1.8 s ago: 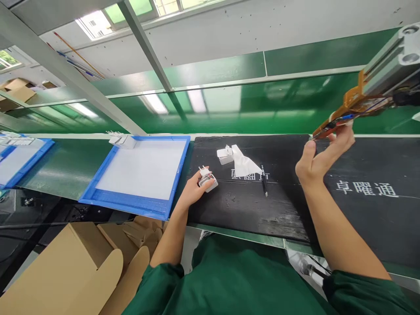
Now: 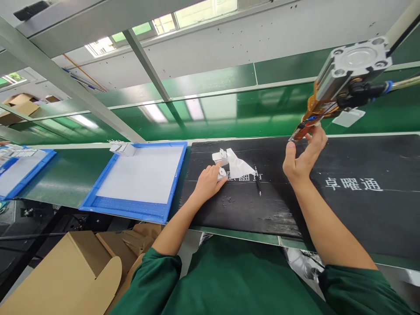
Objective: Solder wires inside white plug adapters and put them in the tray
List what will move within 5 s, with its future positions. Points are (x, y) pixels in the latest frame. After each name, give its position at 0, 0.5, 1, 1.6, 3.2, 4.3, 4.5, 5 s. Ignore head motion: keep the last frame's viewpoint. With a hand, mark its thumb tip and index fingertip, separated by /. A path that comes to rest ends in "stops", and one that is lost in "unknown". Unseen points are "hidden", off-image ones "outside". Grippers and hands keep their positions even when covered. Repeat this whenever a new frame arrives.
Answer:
white plug adapter: (222, 174) (222, 173) (221, 163) (183, 162) hidden hidden hidden hidden
white plug adapter: (220, 157) (220, 157) (221, 152) (195, 163) (140, 148) hidden hidden hidden
white plug adapter: (348, 117) (348, 117) (348, 117) (348, 117) (348, 117) (348, 117) (232, 109) (230, 115)
gold and silver dispensing gun: (325, 98) (325, 98) (324, 96) (329, 100) hidden (374, 72) stops
left hand: (227, 178)/(223, 163) (227, 178)/(223, 161) (228, 168)/(227, 149) (175, 152)/(190, 150) (146, 152)/(127, 142) (207, 134)/(198, 121) (235, 129)/(221, 112) (226, 138)/(221, 124)
right hand: (288, 148)/(315, 124) (287, 147)/(314, 124) (287, 146)/(314, 124) (285, 150)/(318, 129) (165, 201)/(166, 187) (165, 201)/(166, 190) unknown

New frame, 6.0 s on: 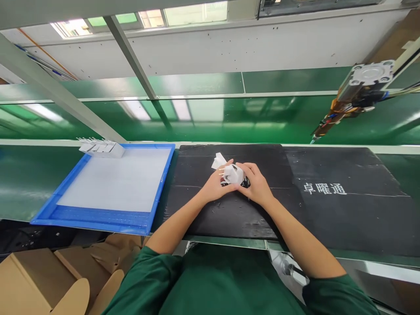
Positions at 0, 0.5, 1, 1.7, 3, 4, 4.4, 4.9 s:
white plug adapter: (233, 175) (236, 170) (225, 171) (218, 170) (217, 170) (213, 173) (202, 165) (205, 162)
gold and silver dispensing gun: (351, 101) (351, 101) (351, 101) (318, 110) (253, 141) (232, 150) (264, 144) (307, 132)
left hand: (239, 187)/(235, 161) (228, 172)/(228, 164) (236, 179)/(233, 166) (232, 176)/(227, 166) (233, 175)/(229, 166) (232, 175)/(226, 169) (220, 167)/(218, 160) (219, 165)/(217, 164)
right hand: (233, 183)/(234, 165) (234, 182)/(238, 164) (230, 187)/(233, 167) (280, 140)/(287, 129) (231, 174)/(236, 148) (225, 183)/(227, 152) (243, 170)/(251, 146) (281, 163)/(293, 140)

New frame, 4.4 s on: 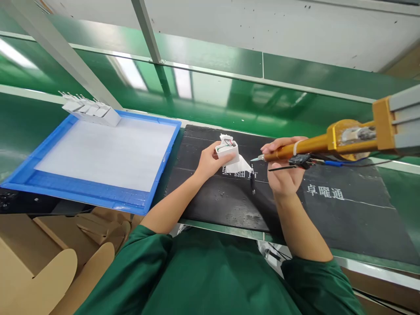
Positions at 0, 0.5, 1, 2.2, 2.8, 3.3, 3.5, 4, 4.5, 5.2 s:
white plug adapter: (227, 151) (225, 152) (226, 154) (231, 158) (239, 171) stops
gold and silver dispensing gun: (361, 138) (372, 134) (374, 131) (388, 120) stops
black tweezers: (253, 180) (253, 180) (253, 180) (253, 172) (273, 174) (265, 173) (264, 171) (261, 172) stops
left hand: (234, 155)/(231, 147) (234, 153)/(229, 151) (234, 158)/(230, 155) (239, 161)/(235, 154) (246, 173)/(242, 169) (247, 178)/(241, 173) stops
right hand: (272, 164)/(289, 139) (307, 162)/(328, 140) (315, 162)/(339, 144) (255, 173)/(256, 173) (258, 168)/(262, 169) (254, 171)/(254, 169) (256, 171)/(255, 166) (255, 170)/(253, 167) stops

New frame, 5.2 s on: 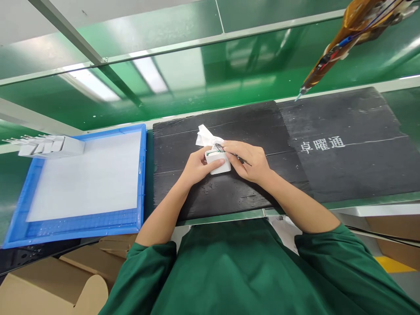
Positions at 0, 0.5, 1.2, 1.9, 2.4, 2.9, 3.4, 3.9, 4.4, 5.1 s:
white plug adapter: (219, 161) (219, 161) (219, 161) (218, 161) (218, 161) (205, 148) (212, 149) (208, 154) (213, 151) (214, 154)
black tweezers: (236, 156) (236, 158) (237, 157) (237, 157) (237, 157) (243, 146) (232, 157) (227, 161) (230, 160) (231, 163)
left hand: (225, 161)/(220, 158) (225, 162)/(221, 155) (226, 162)/(222, 156) (226, 162)/(222, 157) (225, 161)/(221, 156) (209, 152)/(211, 141) (218, 157)/(216, 140) (209, 152)/(209, 135) (204, 150)/(210, 132) (218, 163)/(216, 149)
right hand: (229, 155)/(222, 153) (229, 156)/(222, 154) (229, 157)/(222, 154) (229, 156)/(222, 154) (230, 155)/(224, 153) (235, 147)/(229, 145) (215, 160)/(216, 148) (212, 168)/(212, 155) (215, 162)/(219, 150) (217, 164)/(217, 153)

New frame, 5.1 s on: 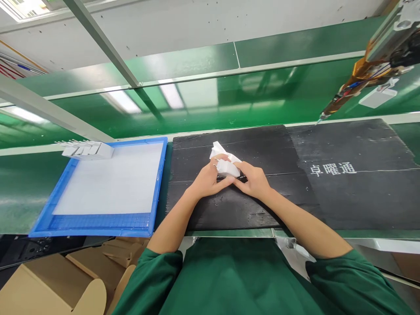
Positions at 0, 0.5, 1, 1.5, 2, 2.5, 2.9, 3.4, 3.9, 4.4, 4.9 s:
white plug adapter: (227, 168) (228, 169) (212, 158) (197, 152) (172, 141) (170, 143) stops
white plug adapter: (379, 95) (379, 95) (379, 95) (379, 95) (379, 95) (379, 95) (298, 98) (258, 127) (232, 161) (236, 163) (221, 163)
black tweezers: (242, 178) (239, 179) (244, 165) (234, 167) (235, 169) (241, 172) stops
left hand: (231, 176)/(229, 163) (233, 179)/(232, 166) (210, 146)/(214, 151) (200, 144)/(197, 145) (178, 141)/(165, 136) (192, 140)/(177, 127) (192, 141)/(187, 130) (192, 141)/(189, 130) (216, 157)/(219, 136) (236, 171)/(234, 144) (236, 163)/(229, 142)
right hand: (229, 177)/(230, 168) (231, 178)/(228, 167) (238, 164)/(235, 159) (234, 168)/(231, 166) (235, 166)/(230, 166) (246, 148)/(241, 141) (285, 106)/(310, 92) (259, 130)/(264, 123) (236, 166)/(234, 147) (231, 164)/(239, 145) (242, 159)/(248, 139)

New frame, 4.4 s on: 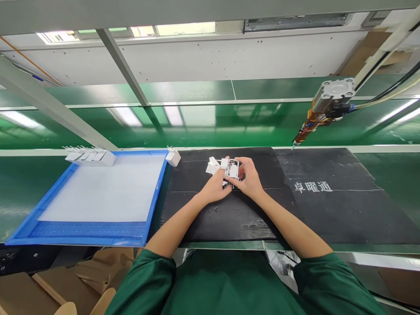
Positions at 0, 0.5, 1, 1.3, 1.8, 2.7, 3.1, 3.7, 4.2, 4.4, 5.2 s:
white plug adapter: (232, 170) (221, 170) (209, 170) (213, 168) (216, 169) (220, 175) (219, 176) (212, 168) (216, 173) (218, 172) (217, 169)
gold and silver dispensing gun: (323, 110) (323, 110) (324, 106) (282, 120) (263, 132) (260, 140) (265, 146) (278, 140) (311, 123) (314, 122) (315, 109)
left hand: (231, 184)/(230, 159) (231, 176)/(225, 158) (225, 172)/(224, 163) (224, 172)/(222, 161) (228, 174)/(224, 167) (235, 179)/(231, 171) (236, 182)/(233, 169) (226, 172)/(225, 163) (229, 174)/(229, 170) stops
right hand: (227, 176)/(234, 160) (236, 172)/(241, 155) (293, 132)/(299, 123) (253, 149)/(256, 135) (226, 166)/(231, 144) (223, 177)/(227, 150) (224, 178)/(228, 153) (244, 168)/(244, 149) (282, 156)/(297, 136) (284, 159)/(302, 140) (243, 185)/(239, 183)

